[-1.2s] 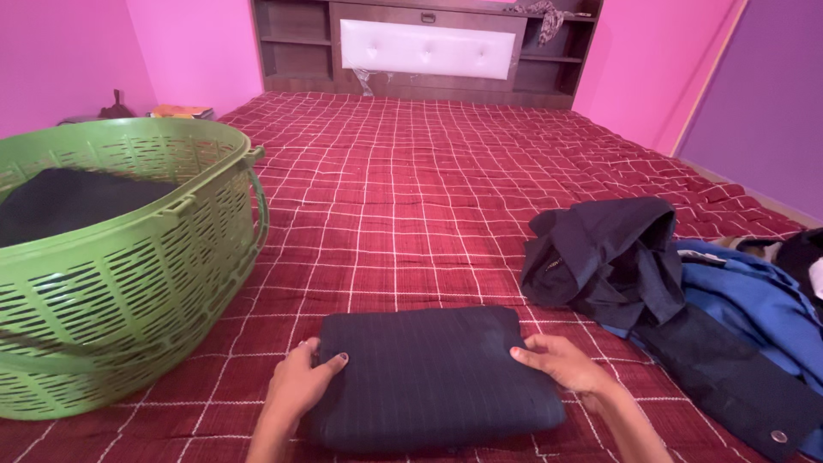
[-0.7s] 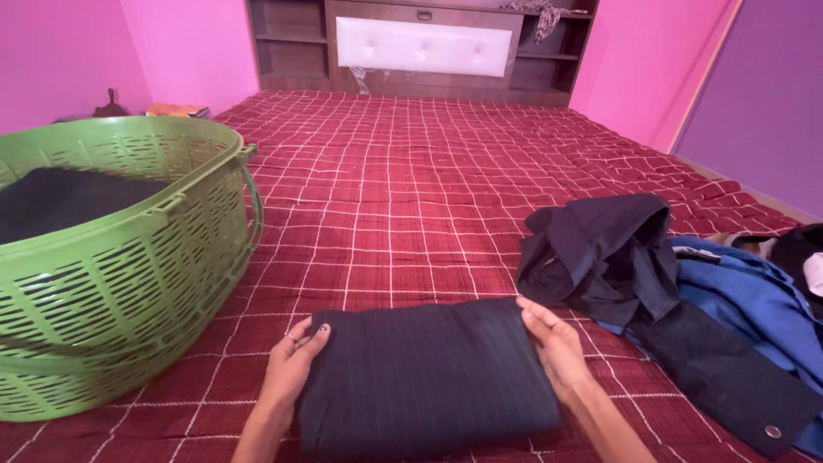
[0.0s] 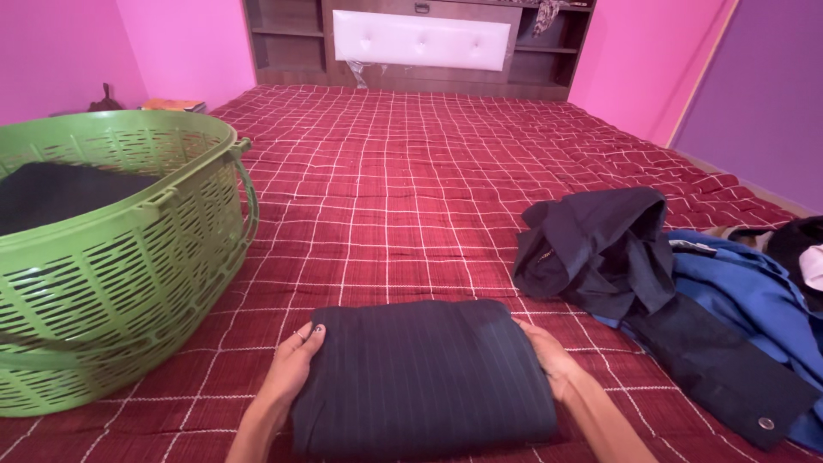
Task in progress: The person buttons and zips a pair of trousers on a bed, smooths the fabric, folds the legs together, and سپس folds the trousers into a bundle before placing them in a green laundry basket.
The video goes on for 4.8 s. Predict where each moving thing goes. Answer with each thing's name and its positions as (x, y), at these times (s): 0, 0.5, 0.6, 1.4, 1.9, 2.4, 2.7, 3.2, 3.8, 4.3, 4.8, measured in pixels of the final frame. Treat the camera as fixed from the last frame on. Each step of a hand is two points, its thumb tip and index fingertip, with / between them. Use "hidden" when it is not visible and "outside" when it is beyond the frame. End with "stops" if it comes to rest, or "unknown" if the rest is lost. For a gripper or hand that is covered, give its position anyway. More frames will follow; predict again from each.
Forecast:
folded navy pinstripe trousers: (422, 377) (418, 378) (418, 378) (417, 376) (418, 371) (419, 379) (415, 375) (424, 379) (440, 357) (355, 188) (113, 147)
left hand: (319, 330)/(334, 326) (321, 333)/(332, 331) (323, 332)/(334, 328) (315, 326)/(325, 345) (323, 366)/(318, 386) (349, 365)/(300, 322) (392, 378)/(360, 336) (381, 357)/(304, 346) (389, 333)/(350, 330) (253, 138)/(196, 185) (8, 172)/outside
right hand: (512, 324)/(495, 323) (499, 314)/(499, 344) (495, 322)/(508, 349) (514, 322)/(498, 332) (516, 326)/(509, 350) (520, 359)/(525, 323) (477, 365)/(469, 337) (494, 354)/(523, 318) (500, 336)/(527, 296) (469, 147)/(507, 127) (189, 84)/(260, 67)

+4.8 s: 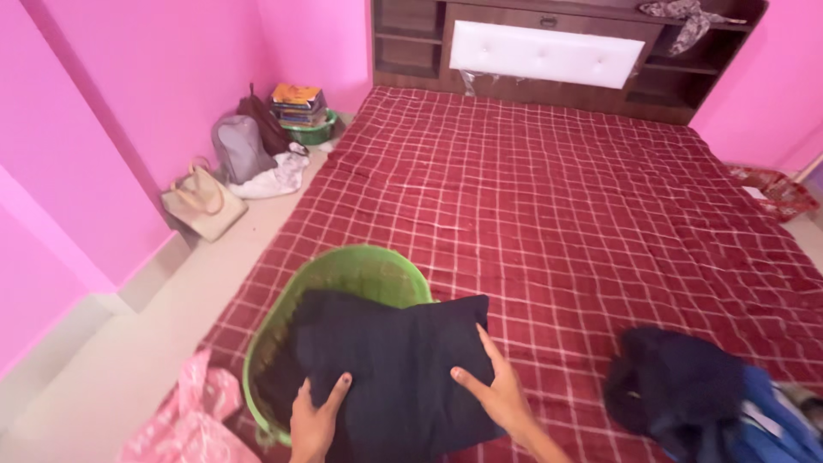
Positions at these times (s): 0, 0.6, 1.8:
folded navy pinstripe trousers: (399, 377) (361, 353) (360, 368)
left hand: (346, 379)/(317, 375) (325, 374)/(298, 380) (330, 405)/(330, 384)
right hand: (453, 374)/(477, 327) (405, 328)/(402, 293) (335, 397)/(364, 350)

